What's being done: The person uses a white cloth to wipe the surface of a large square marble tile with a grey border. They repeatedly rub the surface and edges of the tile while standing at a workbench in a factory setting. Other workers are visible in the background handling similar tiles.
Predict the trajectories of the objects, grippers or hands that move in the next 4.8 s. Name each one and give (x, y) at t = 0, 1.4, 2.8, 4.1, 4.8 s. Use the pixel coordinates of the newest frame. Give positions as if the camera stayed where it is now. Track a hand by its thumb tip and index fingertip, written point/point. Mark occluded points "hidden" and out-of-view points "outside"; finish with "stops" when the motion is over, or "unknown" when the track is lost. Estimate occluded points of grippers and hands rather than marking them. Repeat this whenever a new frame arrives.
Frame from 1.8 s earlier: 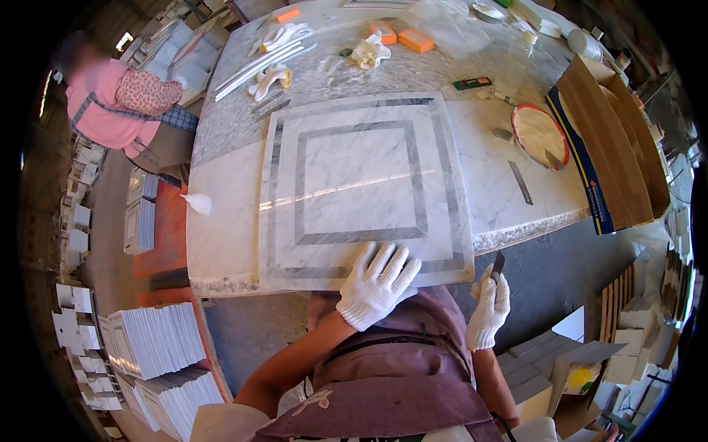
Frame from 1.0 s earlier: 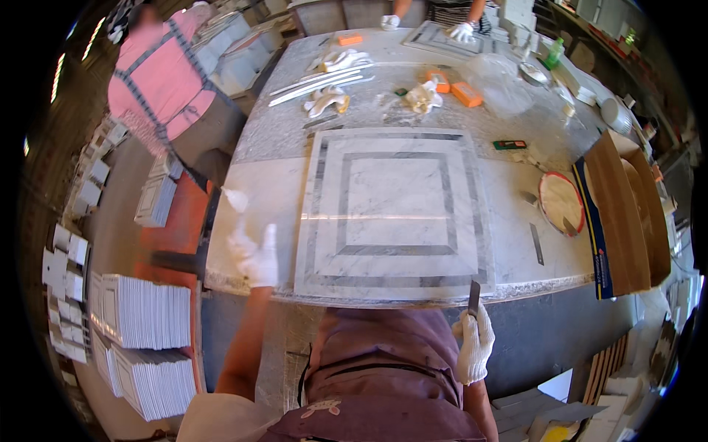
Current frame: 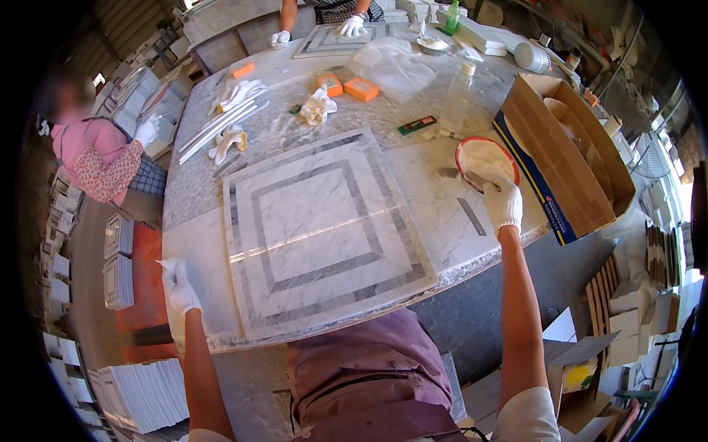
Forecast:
small white squeeze bottle: (173, 267) (271, 267) (270, 268) (280, 267) (280, 266)
flat metal scraper blade: (478, 179) (408, 260) (491, 181) (430, 247) (410, 258)
left hand: (177, 266)/(174, 261) (289, 272)/(280, 263) (287, 271)/(281, 266) (295, 271)/(287, 262) (295, 270)/(286, 261)
right hand: (491, 184)/(488, 177) (426, 267)/(423, 257) (503, 194)/(501, 185) (447, 253)/(443, 243) (429, 262)/(427, 254)

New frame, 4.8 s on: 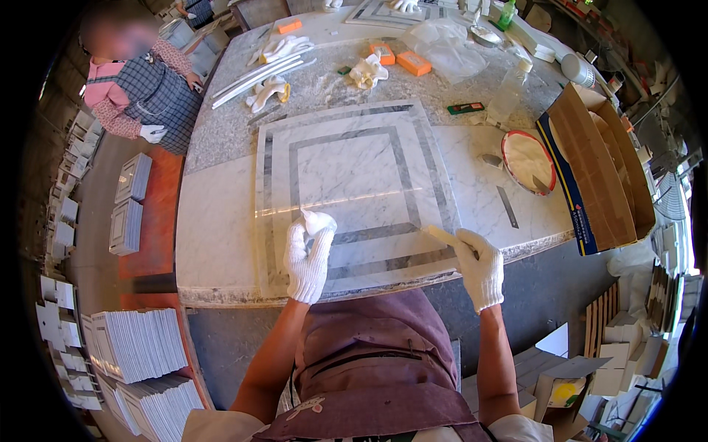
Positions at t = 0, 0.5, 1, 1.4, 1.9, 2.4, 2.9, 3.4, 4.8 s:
small white squeeze bottle: (315, 222) (314, 223) (321, 222) (322, 225) (328, 226) (328, 225) (329, 226) stops
flat metal scraper blade: (444, 236) (439, 236) (469, 243) (467, 246) (449, 252) (455, 272) (447, 263) (439, 256) (471, 243)
left hand: (325, 230)/(317, 220) (326, 230)/(318, 220) (331, 231)/(321, 218) (335, 233)/(316, 215) (340, 233)/(330, 223) (341, 232)/(332, 230) (342, 233)/(331, 229) (339, 234)/(330, 233) (344, 233)/(333, 226)
right hand: (462, 244)/(460, 236) (460, 244)/(458, 234) (476, 252)/(469, 234) (457, 259)/(450, 251) (443, 272)/(432, 264) (446, 291)/(431, 282) (432, 276)/(430, 270) (433, 273)/(431, 266) (479, 259)/(477, 235)

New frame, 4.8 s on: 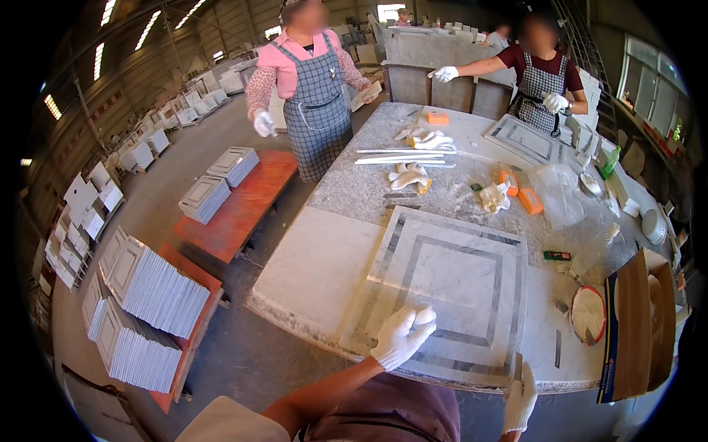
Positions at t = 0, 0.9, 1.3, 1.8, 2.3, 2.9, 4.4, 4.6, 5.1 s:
flat metal scraper blade: (518, 368) (512, 368) (513, 369) (516, 362) (505, 372) (508, 379) (494, 358) (492, 353) (493, 350)
right hand: (518, 382)/(525, 363) (514, 381)/(517, 367) (511, 384)/(510, 371) (508, 382)/(508, 366) (506, 384)/(498, 374) (499, 390)/(519, 369) (494, 377)/(500, 361) (491, 372)/(496, 354) (492, 368)/(498, 352)

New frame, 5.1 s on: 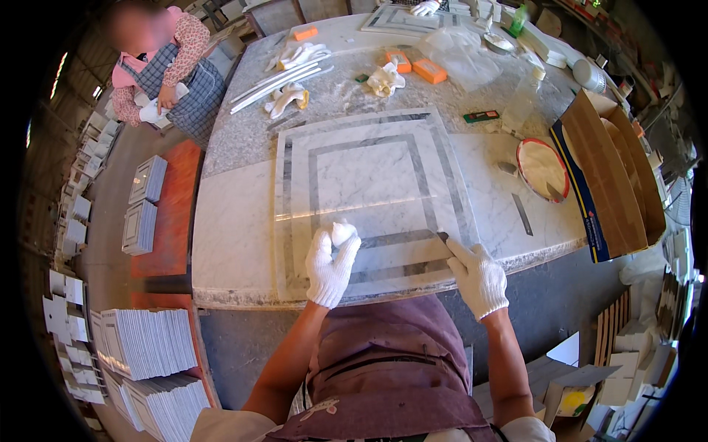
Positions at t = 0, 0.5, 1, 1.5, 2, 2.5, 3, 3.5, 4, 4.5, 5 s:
small white squeeze bottle: (342, 233) (345, 232) (353, 232) (360, 224) (365, 221) (369, 220) (368, 223) (371, 220) (369, 220) stops
left hand: (355, 239)/(345, 227) (357, 239)/(346, 229) (365, 237)/(353, 226) (372, 233)/(360, 217) (375, 231)/(364, 216) stops
right hand: (455, 261)/(453, 241) (457, 266)/(454, 247) (465, 258)/(463, 241) (472, 237)/(473, 221) (490, 204)/(495, 189) (501, 209)/(510, 196) (489, 204)/(500, 189) (496, 203)/(502, 191) (492, 200)/(499, 183) (498, 202)/(504, 190) (494, 197)/(500, 195)

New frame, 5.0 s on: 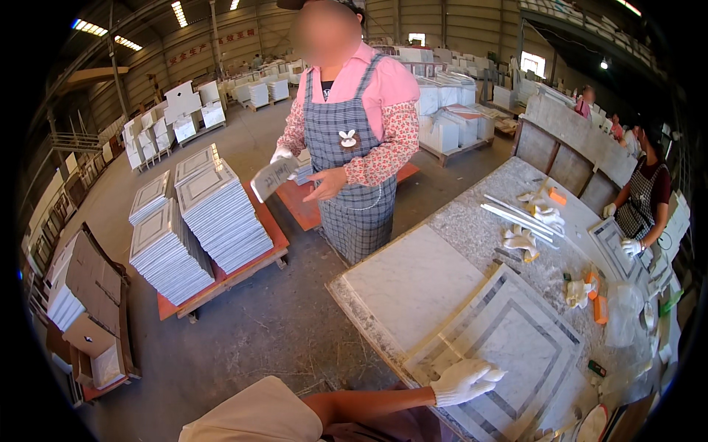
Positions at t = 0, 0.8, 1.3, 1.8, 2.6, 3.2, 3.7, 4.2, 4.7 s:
small white squeeze bottle: (493, 375) (483, 371) (482, 370) (483, 372) (498, 377) (503, 376) (479, 369) (453, 348) (450, 348)
flat metal scraper blade: hidden (571, 421) (545, 398) (547, 398) (534, 437) hidden hidden hidden (514, 385)
left hand: (491, 386)/(499, 372) (484, 382)/(486, 371) (483, 382)/(485, 369) (485, 383)/(484, 372) (495, 386)/(498, 373) (497, 385)/(499, 375) (473, 379)/(477, 368) (455, 357)/(457, 346) (453, 355)/(453, 342)
right hand: (560, 424)/(561, 425) (560, 431)/(554, 429) (538, 410)/(534, 404) (539, 410)/(535, 405) outside/(538, 435) (537, 432)/(545, 425) (529, 401)/(541, 389) (510, 395)/(522, 381) (504, 393)/(520, 380)

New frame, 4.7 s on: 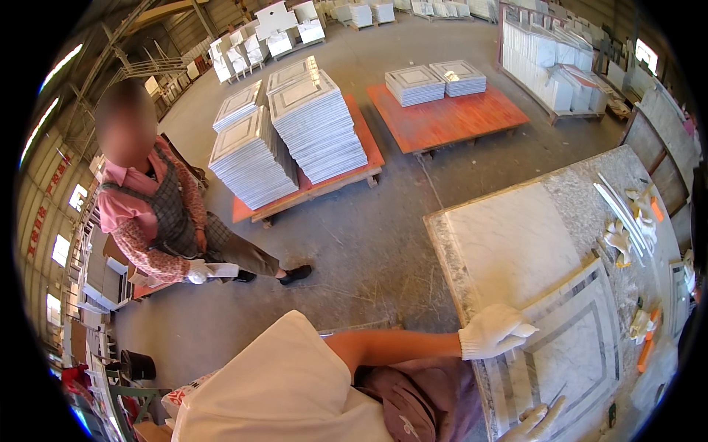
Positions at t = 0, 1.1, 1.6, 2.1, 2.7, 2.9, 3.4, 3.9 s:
flat metal scraper blade: (556, 397) (542, 385) (544, 384) (546, 387) (549, 391) (550, 392) (548, 395) (547, 399)
right hand: (546, 402)/(562, 393) (532, 390)/(548, 375) (533, 391)/(551, 378) (538, 399)/(557, 389) stops

